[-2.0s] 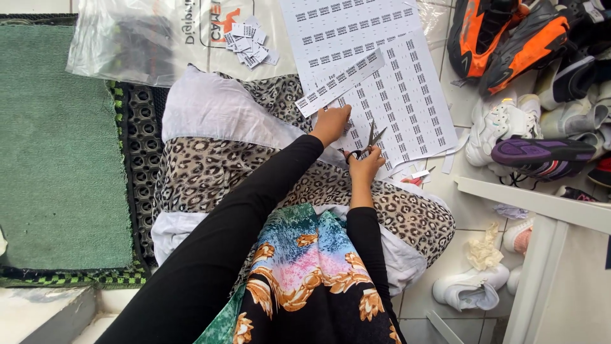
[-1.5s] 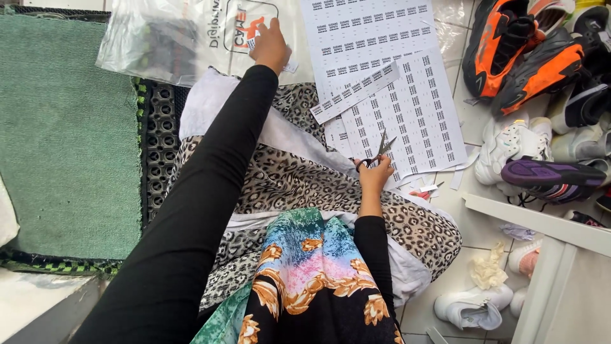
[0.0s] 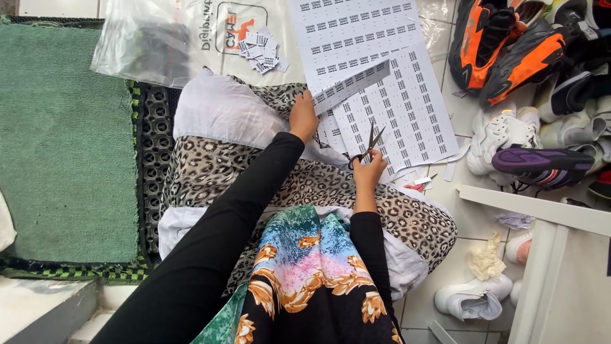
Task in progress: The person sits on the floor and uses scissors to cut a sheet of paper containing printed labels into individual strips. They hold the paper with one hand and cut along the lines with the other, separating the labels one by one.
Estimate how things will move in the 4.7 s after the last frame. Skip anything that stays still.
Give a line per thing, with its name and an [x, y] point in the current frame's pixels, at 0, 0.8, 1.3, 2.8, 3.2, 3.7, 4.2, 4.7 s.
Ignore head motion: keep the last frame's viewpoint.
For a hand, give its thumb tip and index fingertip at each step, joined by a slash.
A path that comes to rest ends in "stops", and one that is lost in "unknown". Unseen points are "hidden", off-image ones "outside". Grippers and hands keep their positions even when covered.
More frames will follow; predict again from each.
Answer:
black-handled scissors: [369, 149] [347, 159] [338, 155] [341, 149] [341, 148] [342, 148] [343, 148] [353, 155]
strip of printed labels: [351, 86] [355, 105] [359, 113] [369, 128] [369, 128] [369, 127] [369, 128] [353, 104]
left hand: [315, 115]/[309, 100] [325, 121]/[331, 103] [331, 122]/[329, 111] [338, 129]/[334, 125] [338, 129]/[334, 126] [339, 130]/[336, 127] [338, 130]/[337, 126] [324, 106]/[324, 104]
right hand: [351, 159]/[370, 152] [334, 162]/[339, 157] [328, 163]/[329, 156] [334, 155]/[331, 149] [334, 155]/[332, 149] [336, 154]/[333, 148] [336, 154]/[333, 149] [344, 163]/[343, 154]

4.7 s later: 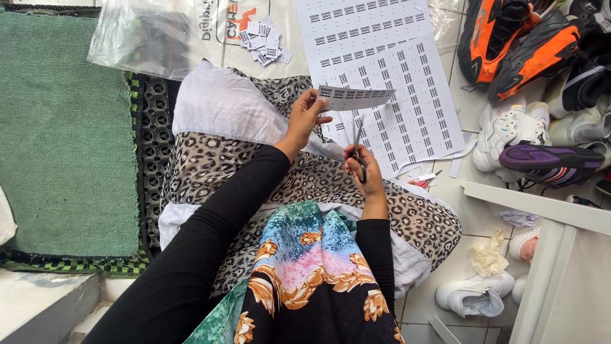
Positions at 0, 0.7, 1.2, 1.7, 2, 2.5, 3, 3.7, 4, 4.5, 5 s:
black-handled scissors: [356, 150] [380, 123] [454, 111] [462, 126] [459, 130] [435, 133] [392, 160] [390, 164] [430, 165] [394, 154] [393, 154]
strip of printed labels: [356, 97] [352, 130] [391, 111] [378, 125] [388, 109] [363, 147] [353, 124] [352, 131] [359, 129] [374, 127] [357, 103]
left hand: [327, 100]/[327, 98] [348, 107]/[349, 103] [375, 138]/[385, 116] [351, 131]/[370, 108] [368, 138]/[379, 102] [379, 124]/[380, 121] [349, 88]/[345, 78] [346, 105]/[342, 98] [330, 109]/[326, 102] [358, 149]/[350, 144] [351, 142]/[350, 139]
right hand: [346, 159]/[346, 149] [363, 128]/[374, 119] [421, 109]/[443, 102] [430, 128]/[450, 122] [425, 132]/[445, 125] [399, 142]/[419, 130] [367, 171]/[381, 161] [365, 178]/[380, 162] [405, 160]/[424, 152] [371, 147]/[389, 148] [366, 155]/[384, 148]

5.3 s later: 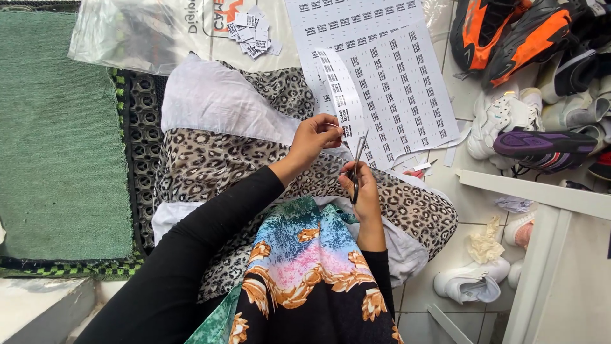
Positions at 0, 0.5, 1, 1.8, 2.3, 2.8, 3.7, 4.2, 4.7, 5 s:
black-handled scissors: [357, 166] [347, 165] [361, 164] [367, 144] [352, 152] [348, 142] stops
strip of printed labels: [342, 96] [335, 102] [336, 100] [364, 119] [367, 99] [372, 118] [374, 122] stops
left hand: [342, 130]/[341, 126] [340, 140]/[338, 130] [332, 135]/[333, 124] [339, 128]/[339, 123] [340, 103]/[338, 88] [341, 121]/[338, 115] stops
right hand: [339, 175]/[347, 166] [336, 179]/[336, 165] [347, 168]/[349, 159] [348, 141]/[363, 140] [334, 159]/[343, 154] [339, 151]/[338, 145] [344, 148]/[337, 142] stops

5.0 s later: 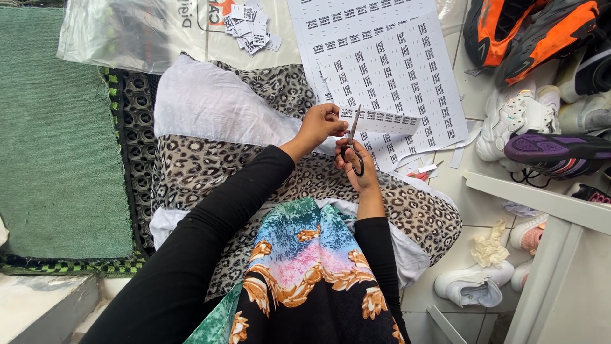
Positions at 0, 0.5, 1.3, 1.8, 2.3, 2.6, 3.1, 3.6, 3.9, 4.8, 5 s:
black-handled scissors: [351, 141] [352, 141] [351, 140] [352, 140] [351, 140] [351, 140] [351, 140] [353, 139] [354, 138] [364, 139] [363, 140]
strip of printed labels: [379, 121] [380, 121] [380, 120] [382, 122] [381, 123] [381, 125] [381, 127] [383, 131] [390, 135] stops
left hand: [346, 124]/[344, 116] [346, 124]/[344, 116] [346, 124]/[344, 115] [346, 128]/[346, 119] [347, 126]/[346, 120] [346, 125]/[346, 124] [347, 126]/[347, 125] [347, 129]/[346, 129] [347, 131]/[348, 129] [346, 119]/[346, 116] [344, 124]/[348, 118]
right hand: [347, 147]/[339, 141] [347, 147]/[339, 141] [345, 147]/[340, 142] [344, 146]/[340, 142] [341, 146]/[340, 144] [342, 145]/[339, 142] [341, 145]/[339, 146] [345, 143]/[341, 143] [345, 142]/[343, 143] [352, 141]/[351, 138] [350, 143]/[350, 140]

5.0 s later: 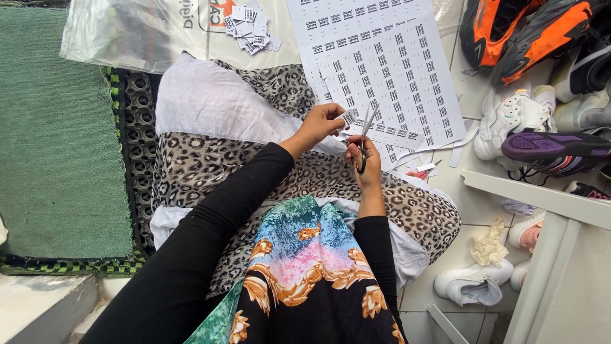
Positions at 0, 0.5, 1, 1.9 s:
right hand: [350, 142]/[350, 139] [340, 152]/[340, 144] [344, 150]/[341, 143] [345, 149]/[339, 142]

